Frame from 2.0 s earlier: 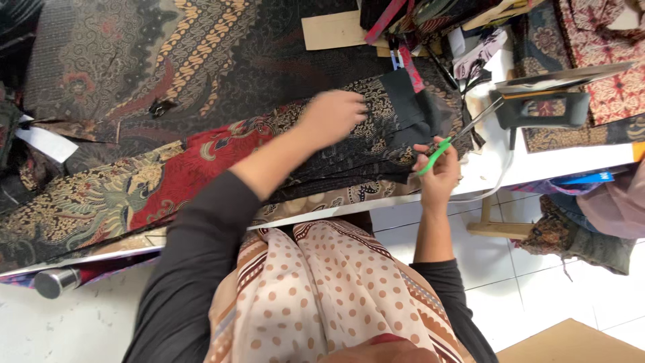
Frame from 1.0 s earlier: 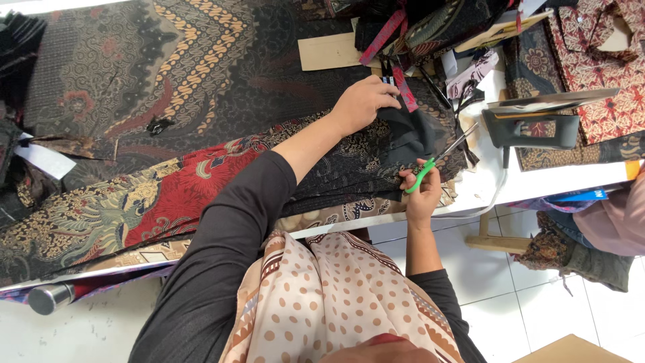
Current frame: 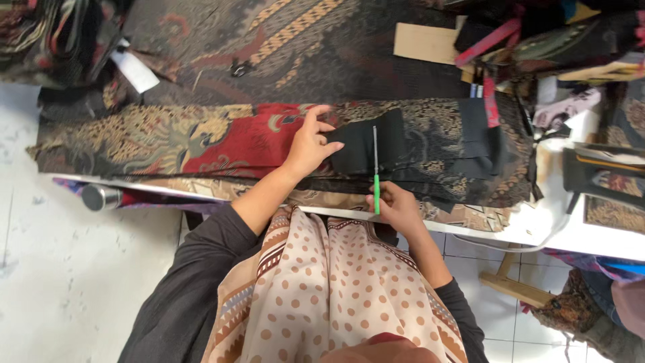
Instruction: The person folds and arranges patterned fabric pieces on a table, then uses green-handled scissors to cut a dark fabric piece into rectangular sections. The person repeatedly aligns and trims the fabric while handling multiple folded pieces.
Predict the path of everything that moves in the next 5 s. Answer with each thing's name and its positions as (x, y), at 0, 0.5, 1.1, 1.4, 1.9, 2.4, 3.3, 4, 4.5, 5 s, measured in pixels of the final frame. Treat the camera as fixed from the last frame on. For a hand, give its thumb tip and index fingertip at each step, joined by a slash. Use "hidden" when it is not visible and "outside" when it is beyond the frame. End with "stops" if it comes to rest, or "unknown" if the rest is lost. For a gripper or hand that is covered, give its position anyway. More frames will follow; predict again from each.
green-handled scissors: (376, 173) (392, 181) (374, 202) (365, 191) (363, 189) (362, 189) (353, 177) (345, 168) (344, 160) (338, 162)
black-backed batik fabric piece: (371, 144) (362, 139) (364, 139) (363, 139) (361, 137) (361, 136) (356, 135) (361, 138) (364, 139) (389, 127)
left hand: (342, 146)/(330, 111) (340, 146)/(332, 116) (338, 143)/(350, 132) (343, 157)/(347, 135) (340, 156)/(343, 130) (338, 156)/(341, 122) (334, 160)/(328, 115) (334, 167)/(325, 121) (335, 171)/(325, 124) (318, 166)/(314, 123)
right hand: (369, 197)/(370, 192) (382, 211)/(376, 194) (372, 231)/(367, 214) (362, 217)/(359, 201) (360, 215)/(358, 200) (359, 215)/(359, 200) (353, 204)/(351, 192) (346, 192)/(344, 185) (344, 181)/(343, 181) (345, 188)/(345, 178)

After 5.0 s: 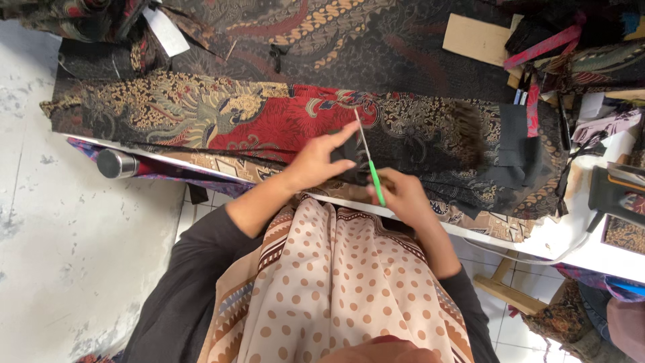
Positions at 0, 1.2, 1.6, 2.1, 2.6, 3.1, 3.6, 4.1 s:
green-handled scissors: (370, 160) (537, 196) (536, 195) (537, 198) (545, 201) (531, 215) (490, 201) (492, 205)
black-backed batik fabric piece: (433, 133) (459, 136) (451, 144) (418, 129) (318, 124) (296, 121) stops
black-backed batik fabric piece: hidden hidden hidden (463, 139) (463, 139) (467, 140) (467, 144) (465, 157)
small black fabric scrap: (349, 156) (244, 23) stops
left hand: (350, 162)/(354, 117) (468, 151)/(480, 139) (456, 152)/(473, 145) (411, 132)/(421, 128) (284, 135)/(300, 110) (509, 150)/(508, 132) (518, 131)/(516, 127) (500, 150)/(510, 142)
right hand: (373, 188)/(373, 178) (510, 196)/(529, 193) (510, 195)/(531, 191) (509, 199)/(529, 194) (515, 199)/(533, 196) (517, 230)/(512, 212) (483, 218)/(471, 208) (488, 223)/(479, 216)

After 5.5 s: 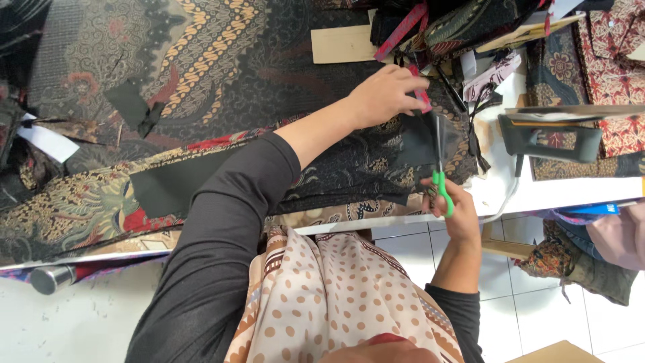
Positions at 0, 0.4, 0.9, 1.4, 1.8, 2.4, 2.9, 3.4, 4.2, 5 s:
green-handled scissors: (440, 171) (364, 206) (336, 197) (334, 213) (328, 212) (325, 211) (327, 207) (324, 203) (317, 193) (311, 183)
black-backed batik fabric piece: (383, 136) (319, 144) (311, 156) (305, 155) (306, 158) (302, 164) (302, 163) (300, 165) (296, 165) (292, 166)
left hand: (410, 116)/(417, 112) (305, 165)/(316, 160) (299, 164)/(279, 139) (283, 162)/(288, 147) (290, 172)/(286, 160) (292, 182)/(274, 145) (290, 181)/(271, 143) (289, 182)/(267, 141) (287, 184)/(261, 139) (283, 183)/(261, 142)
right hand: (429, 197)/(420, 184) (373, 231)/(359, 216) (338, 222)/(334, 215) (339, 240)/(333, 230) (332, 239)/(327, 226) (328, 239)/(322, 225) (331, 234)/(326, 223) (329, 230)/(324, 219) (322, 221)/(318, 211) (317, 210)/(314, 201)

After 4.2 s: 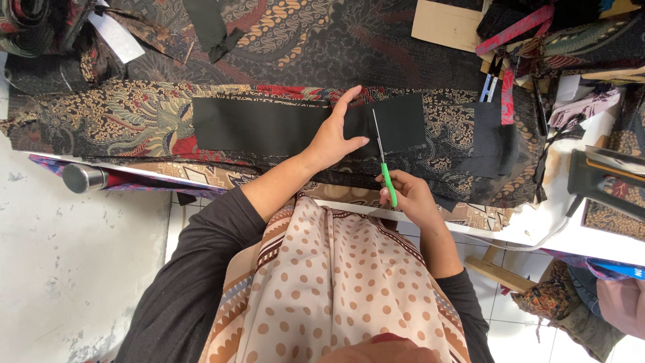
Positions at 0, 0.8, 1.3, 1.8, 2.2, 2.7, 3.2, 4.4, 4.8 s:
green-handled scissors: (384, 162) (382, 150) (378, 140) (373, 134) (408, 169) (455, 199) (504, 182) (417, 181) (409, 204)
black-backed batik fabric piece: (390, 124) (390, 123) (394, 122) (394, 122) (394, 122) (387, 126) (285, 104) stops
black-backed batik fabric piece: hidden hidden hidden hidden hidden (447, 127) (447, 127) (396, 145) (399, 133)
small black fabric scrap: hidden hidden (355, 133) (351, 148) (231, 14) (228, 19) stops
left hand: (366, 142)/(358, 87) (363, 139)/(360, 90) (361, 141)/(360, 118) (351, 149)/(353, 124) (247, 22)/outside (396, 118)/(389, 101) (429, 129)/(426, 109) (382, 131)/(378, 103) (385, 135)/(382, 102)
right hand: (381, 191)/(378, 181) (380, 179)/(378, 169) (376, 168)/(373, 161) (373, 160)/(370, 154) (406, 203)/(399, 185) (453, 231)/(440, 211) (498, 211)/(476, 189) (411, 204)/(407, 198) (417, 233)/(403, 217)

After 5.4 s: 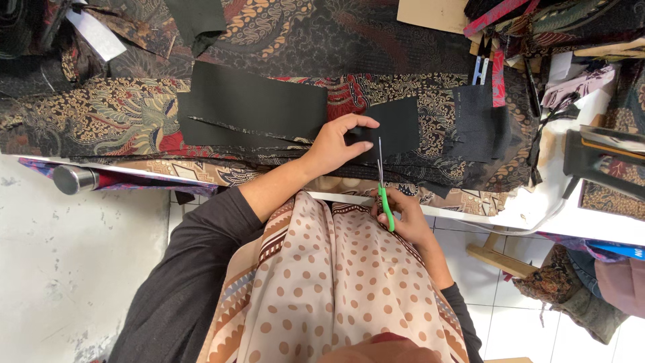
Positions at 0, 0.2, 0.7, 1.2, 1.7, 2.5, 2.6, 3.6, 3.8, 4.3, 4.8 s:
green-handled scissors: (382, 187) (380, 183) (380, 180) (380, 177) (379, 173) (376, 152) (376, 152) (448, 160) (497, 162) (526, 188) (528, 173)
black-backed batik fabric piece: (386, 127) (386, 127) (383, 126) (384, 128) (384, 131) (393, 128) (393, 128) (393, 124) (394, 119) (281, 116) (301, 111)
small black fabric scrap: hidden hidden hidden hidden hidden (353, 140) (353, 140) (236, 29) (211, 6) stops
left hand: (367, 144)/(373, 125) (368, 150)/(369, 115) (365, 148)/(366, 101) (365, 153)/(364, 98) (362, 157)/(357, 93) (359, 160)/(351, 90) (359, 160)/(351, 89) (286, 6)/outside (392, 107)/(380, 83) (249, 100)/(242, 84) (418, 145)/(422, 118)
right hand: (375, 215)/(373, 194) (375, 213)/(372, 194) (377, 209)/(375, 193) (377, 207)/(374, 192) (379, 202)/(378, 188) (375, 181)/(373, 170) (374, 181)/(373, 170) (437, 184)/(433, 170) (474, 182)/(471, 170) (494, 193)/(506, 187) (495, 177)/(508, 171)

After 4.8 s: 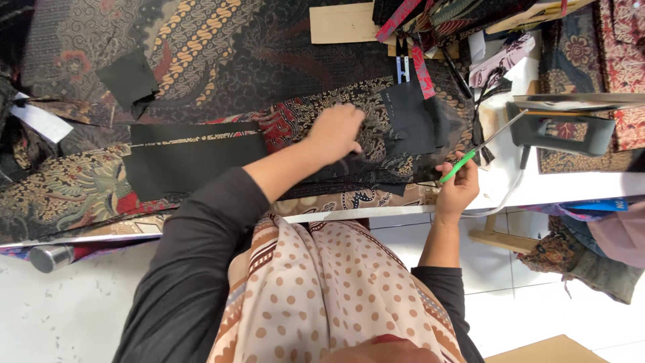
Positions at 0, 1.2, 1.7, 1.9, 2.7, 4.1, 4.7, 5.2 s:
green-handled scissors: (475, 151) (466, 147) (468, 145) (470, 145) (469, 145) (370, 167) (359, 193) (343, 180)
black-backed batik fabric piece: (368, 126) (365, 131) (363, 129) (291, 137) (194, 164) stops
black-backed batik fabric piece: hidden hidden hidden (377, 121) (380, 125) (336, 132) (314, 134) (314, 136)
left hand: (358, 149)/(356, 123) (373, 126)/(391, 113) (373, 125)/(374, 119) (302, 131)/(309, 129) (392, 133)/(392, 117) (317, 151)/(317, 146) (303, 142)/(285, 109) (302, 142)/(287, 112)
right hand: (445, 162)/(456, 153) (441, 159)/(452, 150) (441, 158)/(453, 149) (443, 158)/(455, 150) (443, 158)/(454, 149) (367, 192)/(370, 181) (363, 220)/(355, 207) (343, 206)/(341, 196)

